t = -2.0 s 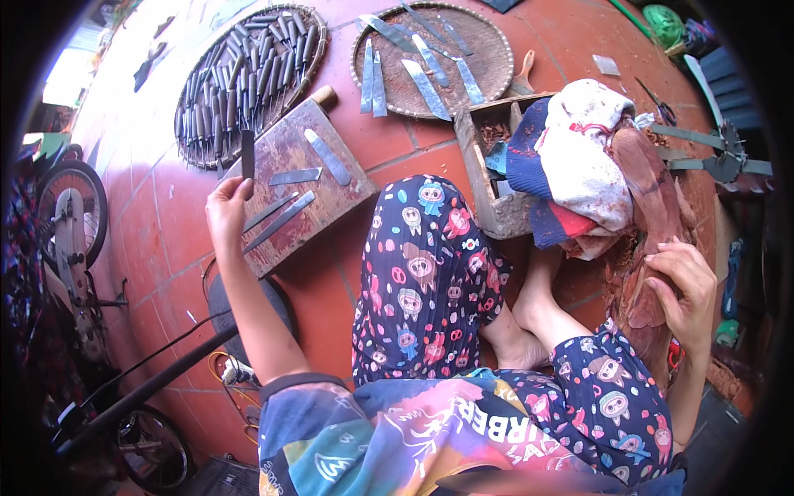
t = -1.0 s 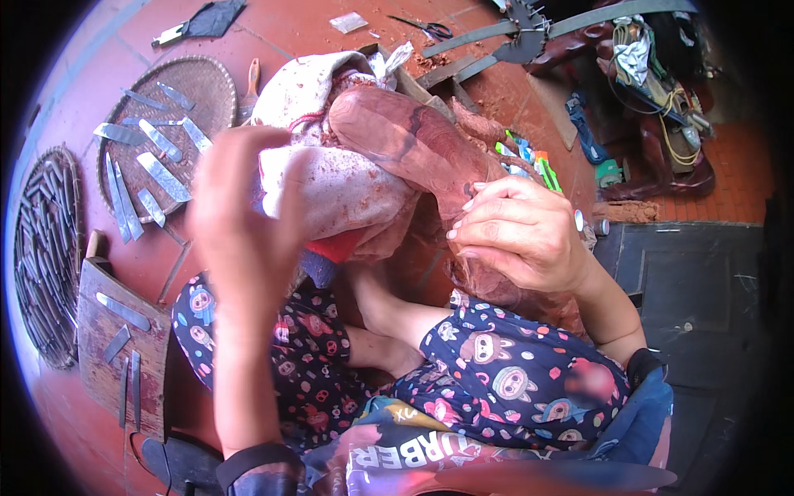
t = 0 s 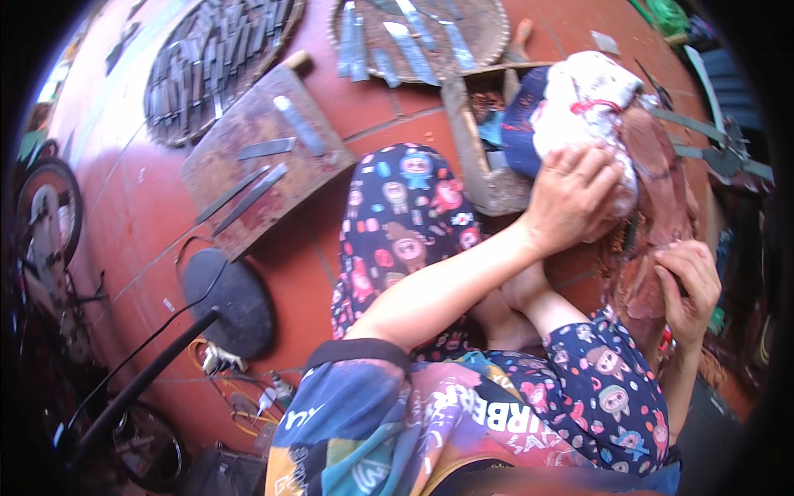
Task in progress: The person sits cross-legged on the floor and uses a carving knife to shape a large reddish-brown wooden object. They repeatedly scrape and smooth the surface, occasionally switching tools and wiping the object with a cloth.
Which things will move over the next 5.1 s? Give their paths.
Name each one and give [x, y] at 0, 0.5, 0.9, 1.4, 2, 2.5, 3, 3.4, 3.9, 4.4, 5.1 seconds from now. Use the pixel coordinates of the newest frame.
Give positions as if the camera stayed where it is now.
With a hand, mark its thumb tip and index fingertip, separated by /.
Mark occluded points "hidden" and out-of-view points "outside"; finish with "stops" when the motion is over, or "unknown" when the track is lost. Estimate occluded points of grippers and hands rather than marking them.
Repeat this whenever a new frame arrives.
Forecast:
long wide steel carving knife: [411, 52] [411, 52] [411, 52] [411, 52] [411, 52] [415, 49] [391, 14] [571, 280] [607, 272] [604, 203] [599, 300]
left hand: [612, 191]/[618, 170] [618, 191]/[625, 167] [615, 192]/[622, 168] [600, 179]/[610, 157] [602, 181]/[611, 160] [417, 22]/[400, 26] [403, 19]/[393, 24] [592, 257]/[584, 246] [627, 251]/[637, 241] [630, 256]/[634, 249] [620, 273]/[632, 264]
right hand: [665, 269]/[666, 259] [668, 262]/[670, 253] [666, 264]/[668, 257] [654, 264]/[660, 253] [653, 263]/[658, 252] [657, 266]/[664, 254] [655, 273]/[667, 253] [581, 321]/[587, 294] [578, 330]/[585, 323] [667, 295]/[705, 229] [602, 319]/[608, 303]

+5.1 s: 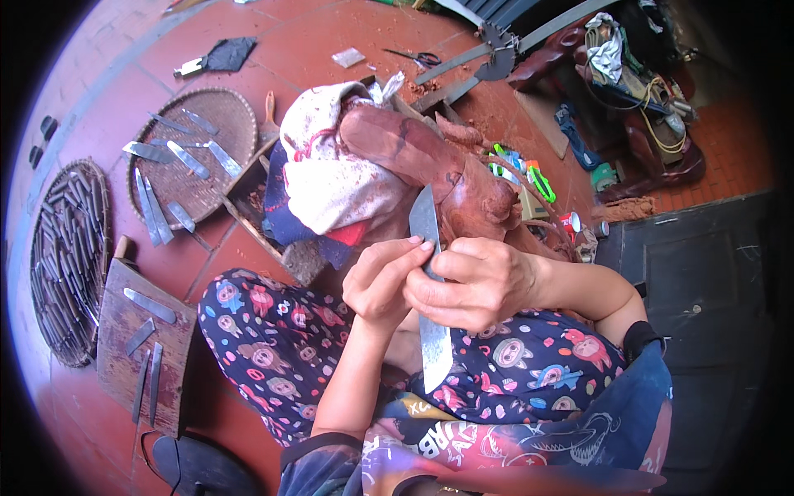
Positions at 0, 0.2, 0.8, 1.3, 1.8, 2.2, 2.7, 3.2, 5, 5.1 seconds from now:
long wide steel carving knife: [429, 288] [440, 273] [437, 252] [414, 261] [437, 263] [415, 268] [422, 258] [390, 260] [437, 276] [432, 279]
left hand: [423, 256]/[423, 244] [435, 237]/[428, 227] [427, 217]/[423, 195] [409, 222]/[400, 198] [432, 234]/[430, 213] [411, 228]/[409, 210] [415, 228]/[407, 212] [399, 221]/[391, 202] [428, 224]/[424, 205] [427, 224]/[423, 205]
right hand: [435, 304]/[423, 291] [439, 330]/[444, 310] [427, 310]/[430, 301] [402, 319]/[401, 305] [422, 321]/[419, 305] [408, 324]/[404, 306] [419, 318]/[415, 300] [401, 322]/[398, 302] [395, 314]/[401, 299] [393, 315]/[399, 300]

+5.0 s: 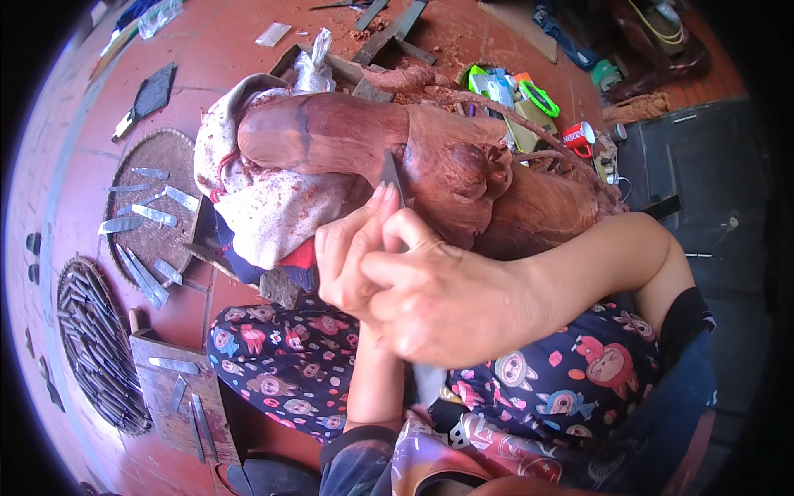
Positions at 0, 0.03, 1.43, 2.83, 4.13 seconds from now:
long wide steel carving knife: [408, 275] [402, 281] [381, 270] [366, 285] [373, 263]
left hand: [383, 210]/[369, 189] [381, 211]/[368, 189] [404, 198]/[376, 187] stops
right hand: [368, 334]/[372, 312] [364, 338]/[370, 316] [355, 351]/[346, 324] [349, 353]/[340, 315] [370, 365]/[369, 326]

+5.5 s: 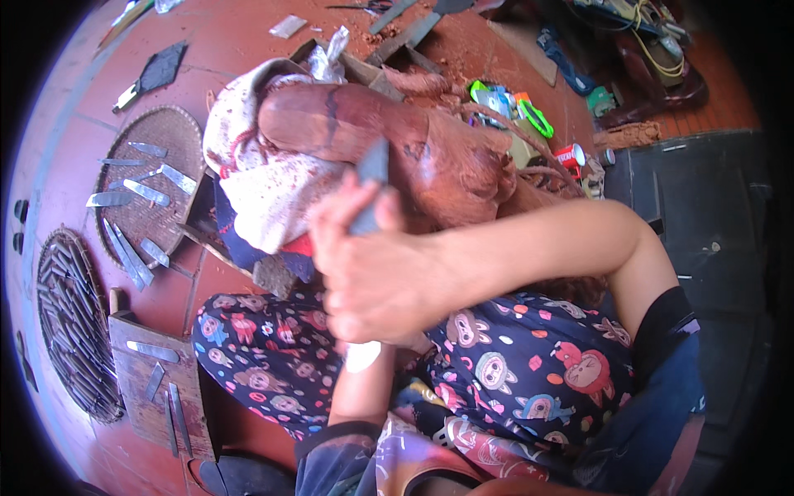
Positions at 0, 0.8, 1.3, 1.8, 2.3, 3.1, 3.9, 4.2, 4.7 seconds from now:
long wide steel carving knife: [367, 254] [347, 244] [379, 270] [392, 264] [332, 248] [375, 270] [211, 309] [428, 54] [482, 53]
left hand: [394, 197]/[375, 188] [398, 204]/[375, 198] [407, 210]/[385, 203] [406, 205]/[381, 195] [398, 198]/[378, 186] [405, 215]/[382, 205] [322, 263]/[308, 244] [564, 341]/[542, 298] [558, 261]/[548, 173]
right hand: [368, 275]/[350, 259] [369, 300]/[344, 295] [368, 282]/[362, 271] [390, 299]/[378, 283] [363, 295]/[350, 280] [351, 324]/[345, 303] [309, 322]/[241, 336] [387, 142]/[367, 102] [436, 109]/[418, 105]

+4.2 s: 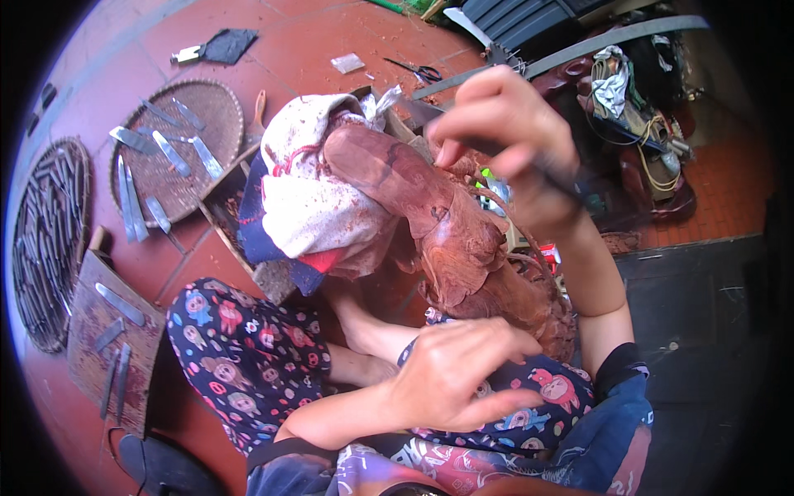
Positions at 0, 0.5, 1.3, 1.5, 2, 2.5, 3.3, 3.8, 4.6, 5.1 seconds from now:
long wide steel carving knife: [499, 149] [520, 152] [491, 172] [519, 158] [514, 165] [503, 148] [477, 120] [478, 107] [540, 216] [532, 121]
left hand: [531, 383]/[518, 345] [533, 325]/[542, 252] [543, 293]/[521, 302] [576, 346]/[573, 313] [536, 308]/[530, 226] [534, 279]/[522, 197] [536, 264]/[525, 191] [528, 238]/[489, 150] [479, 284]/[460, 277] [477, 299]/[477, 256]
right hand: [457, 196]/[444, 163] [471, 184]/[459, 177] [472, 193]/[487, 133] [511, 158]/[477, 149] [452, 211]/[442, 201] [448, 203]/[443, 199] [428, 191]/[415, 182] [423, 181]/[413, 177] [481, 269]/[463, 262] [479, 168]/[459, 179]

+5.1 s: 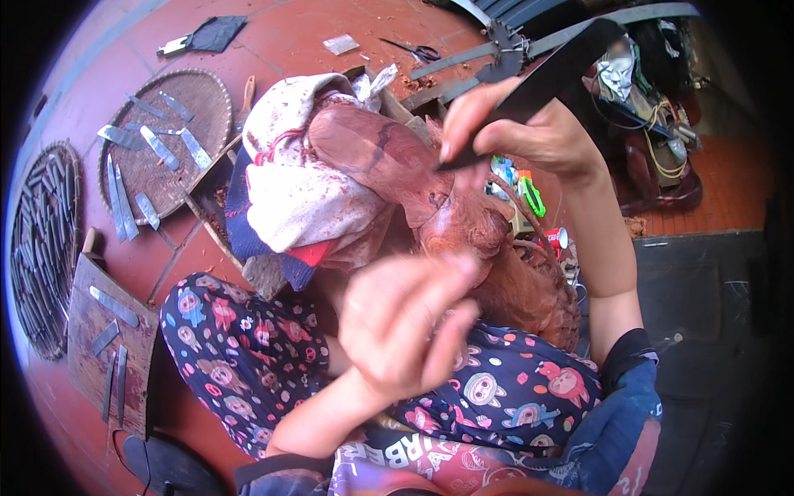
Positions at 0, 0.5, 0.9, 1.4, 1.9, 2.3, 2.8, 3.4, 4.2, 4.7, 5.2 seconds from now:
long wide steel carving knife: [531, 94] [464, 82] [487, 85] [459, 83] [472, 77] [484, 93] [473, 80] [476, 95] [465, 95] [495, 104] [485, 99]
left hand: [474, 296]/[473, 249] [534, 230]/[517, 142] [541, 252]/[510, 143] [536, 237]/[500, 128] [548, 219]/[515, 107] [550, 242]/[506, 130] [552, 232]/[498, 113] [427, 226]/[375, 155] [413, 151]/[364, 111] [423, 168]/[362, 117] [424, 159]/[365, 117]
right hand: [472, 150]/[450, 163] [421, 142]/[409, 131] [433, 160]/[423, 154] [424, 152]/[413, 142] [433, 138]/[425, 131] [443, 146]/[428, 143] [432, 145]/[420, 139] [432, 159]/[423, 149] [414, 155]/[401, 143] [427, 160]/[417, 148] [429, 146]/[419, 142]

